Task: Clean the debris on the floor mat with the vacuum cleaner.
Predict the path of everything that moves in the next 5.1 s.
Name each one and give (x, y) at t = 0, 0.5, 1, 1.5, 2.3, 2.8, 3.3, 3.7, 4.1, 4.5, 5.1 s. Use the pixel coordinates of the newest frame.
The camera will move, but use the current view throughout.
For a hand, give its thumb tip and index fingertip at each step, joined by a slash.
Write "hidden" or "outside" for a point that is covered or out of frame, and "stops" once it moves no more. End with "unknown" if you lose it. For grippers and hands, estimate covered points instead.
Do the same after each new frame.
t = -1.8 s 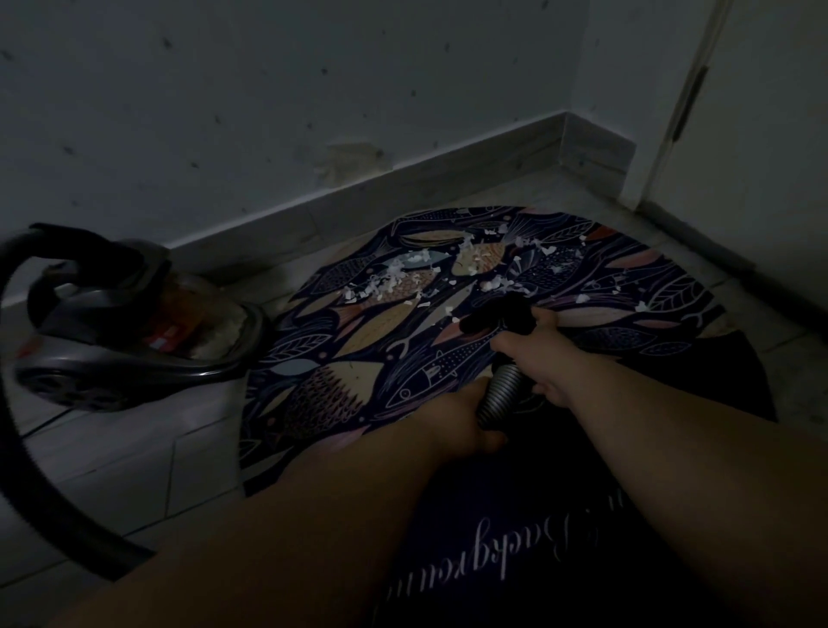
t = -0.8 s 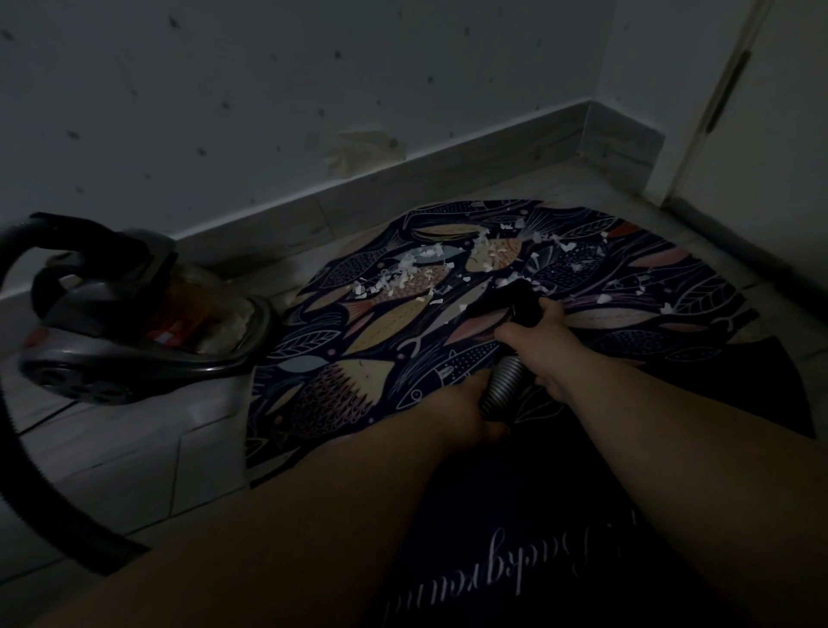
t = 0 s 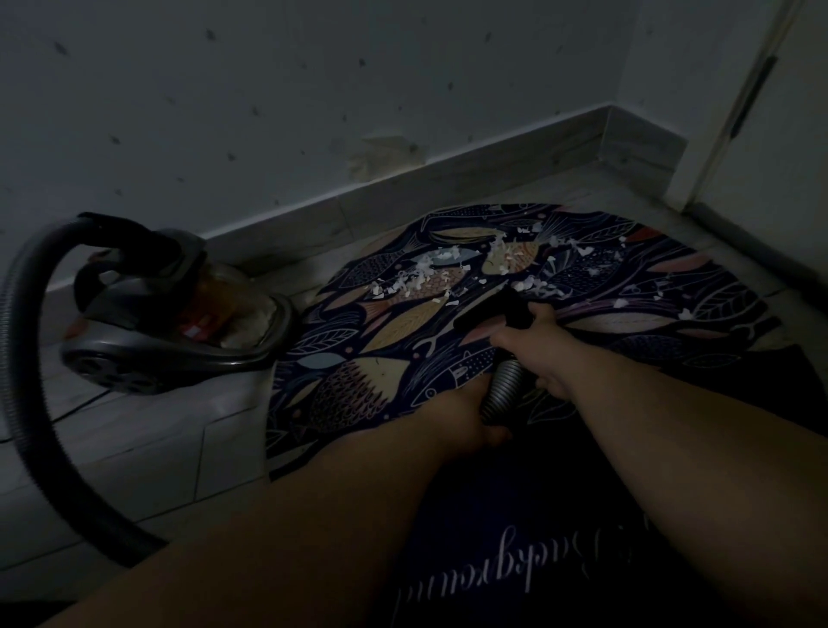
vacuum hose with black nozzle: (511, 359) (580, 360) (698, 369) (790, 384) (783, 363) (768, 360) (722, 342) (695, 335) (688, 338) (643, 334) (632, 333)
left hand: (511, 432)/(496, 365) (582, 432)/(569, 362) (694, 437)/(679, 366) (773, 451)/(753, 374) (762, 426)/(756, 356) (749, 419)/(746, 355) (713, 399)/(704, 336) (686, 390)/(675, 327) (684, 399)/(670, 332) (640, 393)/(628, 332) (630, 392)/(619, 330)
right hand: (492, 336)/(529, 307) (567, 333)/(605, 305) (686, 335)/(739, 317) (787, 353)/outside (784, 334)/outside (757, 327)/(816, 317) (721, 309)/(774, 298) (688, 304)/(733, 288) (674, 309)/(719, 289) (631, 309)/(671, 283) (621, 307)/(655, 286)

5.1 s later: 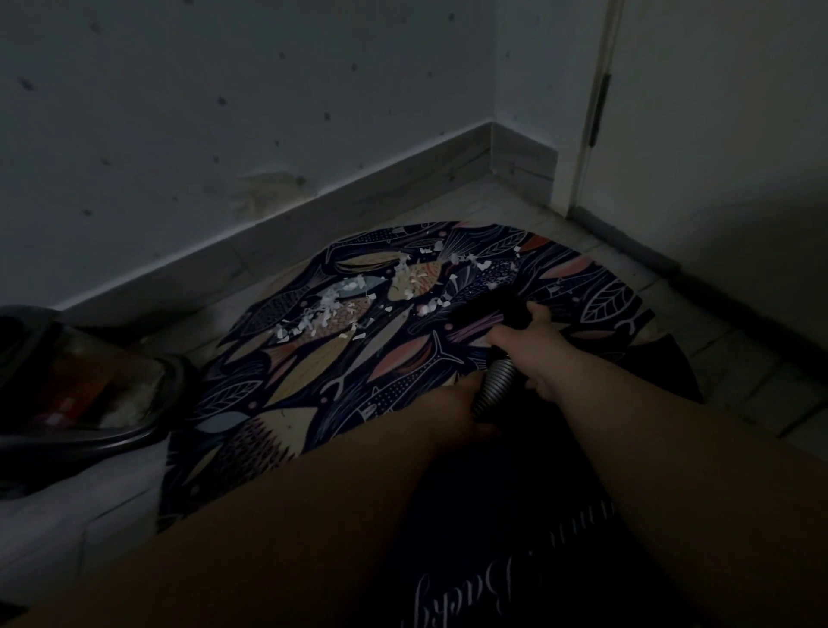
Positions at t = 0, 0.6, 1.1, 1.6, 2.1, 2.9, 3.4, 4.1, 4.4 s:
vacuum hose with black nozzle: (502, 360) (571, 356) (607, 343) (582, 331) (548, 329) (510, 336) (493, 339) (469, 345) (457, 347)
left hand: (497, 427)/(488, 360) (565, 423)/(554, 353) (584, 407)/(568, 360) (561, 393)/(556, 332) (532, 391)/(532, 333) (497, 402)/(494, 342) (486, 403)/(479, 348) (459, 412)/(452, 354) (448, 420)/(441, 356)
right hand: (490, 334)/(524, 306) (565, 325)/(615, 315) (615, 316)/(659, 310) (583, 303)/(621, 294) (544, 302)/(576, 294) (502, 310)/(535, 294) (478, 313)/(512, 296) (460, 318)/(495, 303) (442, 320)/(479, 301)

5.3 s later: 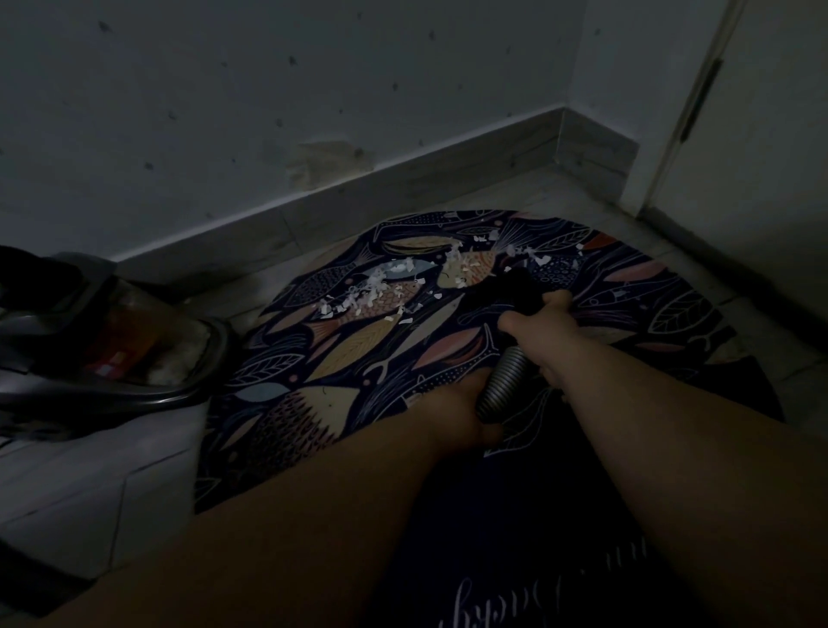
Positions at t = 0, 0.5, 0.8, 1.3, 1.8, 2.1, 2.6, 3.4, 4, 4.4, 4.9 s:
vacuum hose with black nozzle: (514, 348) (510, 351) (494, 360) (552, 355) (612, 353) (622, 342) (634, 307) (615, 284) (601, 290) (595, 310) (566, 316)
left hand: (504, 429)/(496, 361) (500, 430)/(493, 363) (485, 442)/(474, 367) (539, 432)/(532, 364) (592, 425)/(588, 357) (605, 403)/(604, 340) (636, 370)/(622, 317) (602, 338)/(595, 289) (593, 343)/(586, 295) (587, 377)/(575, 324) (561, 378)/(551, 331)
right hand: (501, 317)/(540, 300) (495, 319)/(535, 301) (476, 330)/(516, 310) (535, 321)/(582, 305) (610, 320)/(644, 312) (617, 315)/(665, 296) (631, 284)/(665, 266) (615, 259)/(660, 241) (602, 262)/(644, 245) (595, 281)/(637, 257) (559, 288)/(595, 262)

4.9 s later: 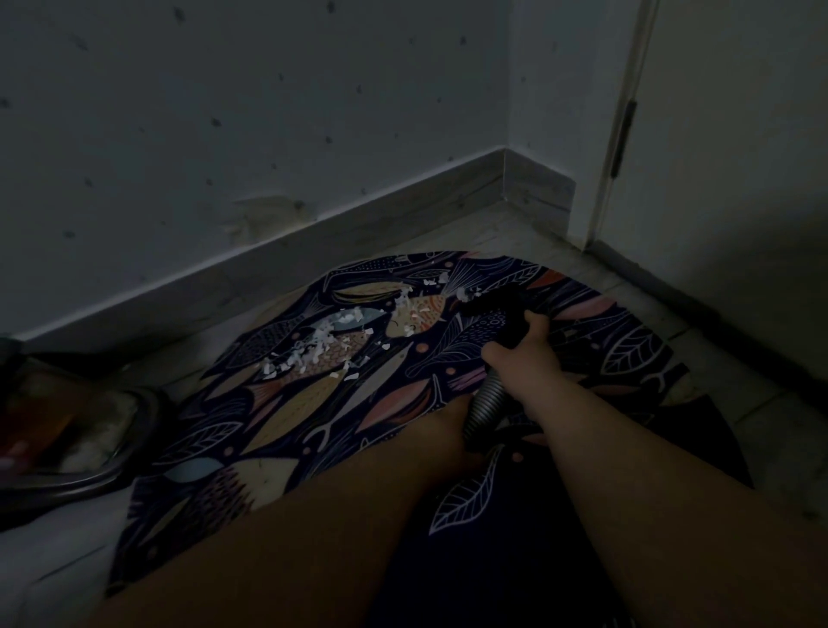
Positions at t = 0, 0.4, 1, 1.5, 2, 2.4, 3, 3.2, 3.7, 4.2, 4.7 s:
vacuum hose with black nozzle: (494, 374) (504, 373) (497, 352) (505, 360) (501, 377) (456, 390) (433, 401) (424, 403) (404, 424) (382, 448) (357, 453)
left hand: (488, 450)/(480, 392) (496, 449)/(487, 389) (489, 411)/(480, 362) (499, 433)/(489, 376) (493, 453)/(483, 396) (449, 475)/(442, 408) (431, 486)/(418, 420) (421, 498)/(408, 420) (402, 525)/(388, 446) (380, 568)/(366, 478) (353, 564)/(339, 486)
right hand: (486, 344)/(525, 310) (495, 341)/(536, 309) (494, 321)/(534, 294) (502, 327)/(545, 298) (496, 341)/(546, 310) (444, 359)/(488, 320) (418, 368)/(460, 329) (409, 374)/(451, 332) (385, 393)/(427, 343) (363, 414)/(404, 361) (339, 425)/(382, 366)

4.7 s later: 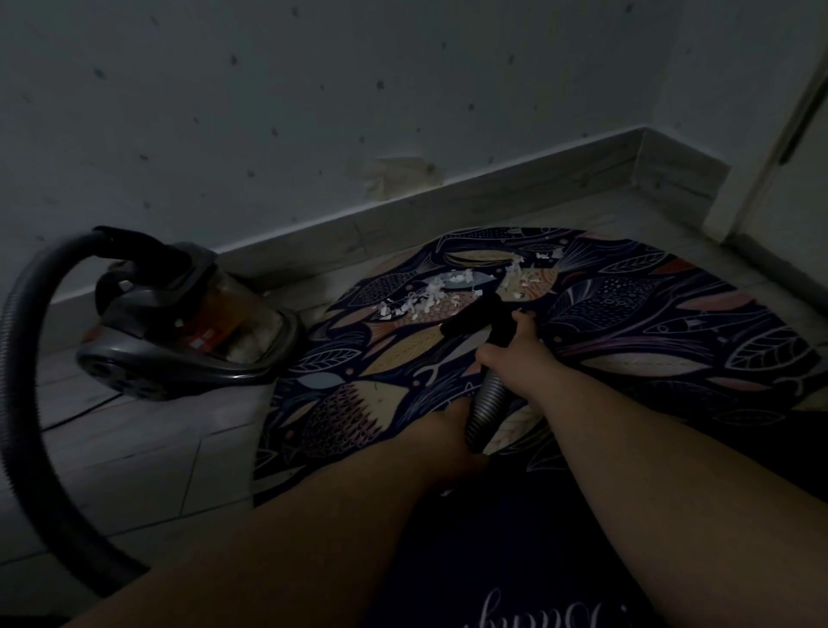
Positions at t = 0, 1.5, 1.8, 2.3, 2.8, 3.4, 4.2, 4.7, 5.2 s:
vacuum hose with black nozzle: (493, 375) (538, 356) (569, 350) (597, 344) (556, 339) (573, 339) (547, 333) (511, 334) (522, 335)
left hand: (490, 455)/(476, 398) (535, 428)/(521, 365) (565, 414)/(550, 359) (585, 412)/(577, 358) (552, 402)/(543, 343) (569, 405)/(557, 346) (542, 398)/(534, 341) (509, 401)/(495, 350) (521, 404)/(506, 357)
right hand: (478, 351)/(515, 312) (530, 324)/(570, 299) (565, 318)/(610, 292) (597, 312)/(642, 289) (551, 309)/(591, 287) (570, 304)/(613, 286) (538, 302)/(577, 283) (500, 307)/(534, 276) (511, 305)/(547, 276)

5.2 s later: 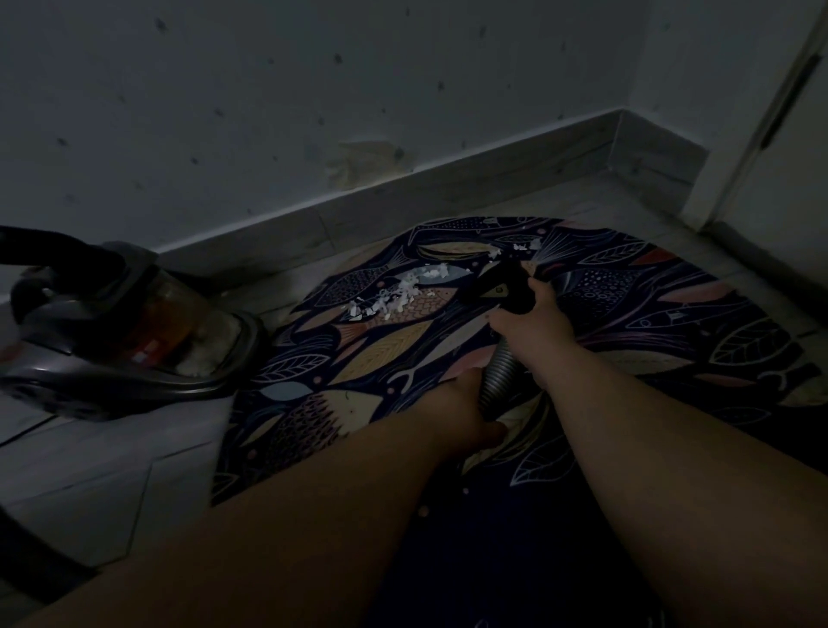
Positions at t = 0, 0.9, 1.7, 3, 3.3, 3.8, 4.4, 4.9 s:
vacuum hose with black nozzle: (503, 343) (477, 347) (386, 357) (365, 377) (351, 372) (317, 374) (330, 370) (369, 361)
left hand: (506, 425)/(487, 368) (473, 423)/(457, 370) (365, 426)/(365, 361) (322, 441)/(337, 378) (311, 438)/(325, 378) (279, 437)/(295, 382) (291, 431)/(307, 378) (338, 420)/(340, 360)
right hand: (491, 309)/(529, 275) (470, 315)/(509, 284) (387, 327)/(431, 294) (367, 344)/(418, 317) (355, 343)/(404, 316) (318, 343)/(367, 314) (342, 340)/(386, 309) (379, 332)/(428, 304)

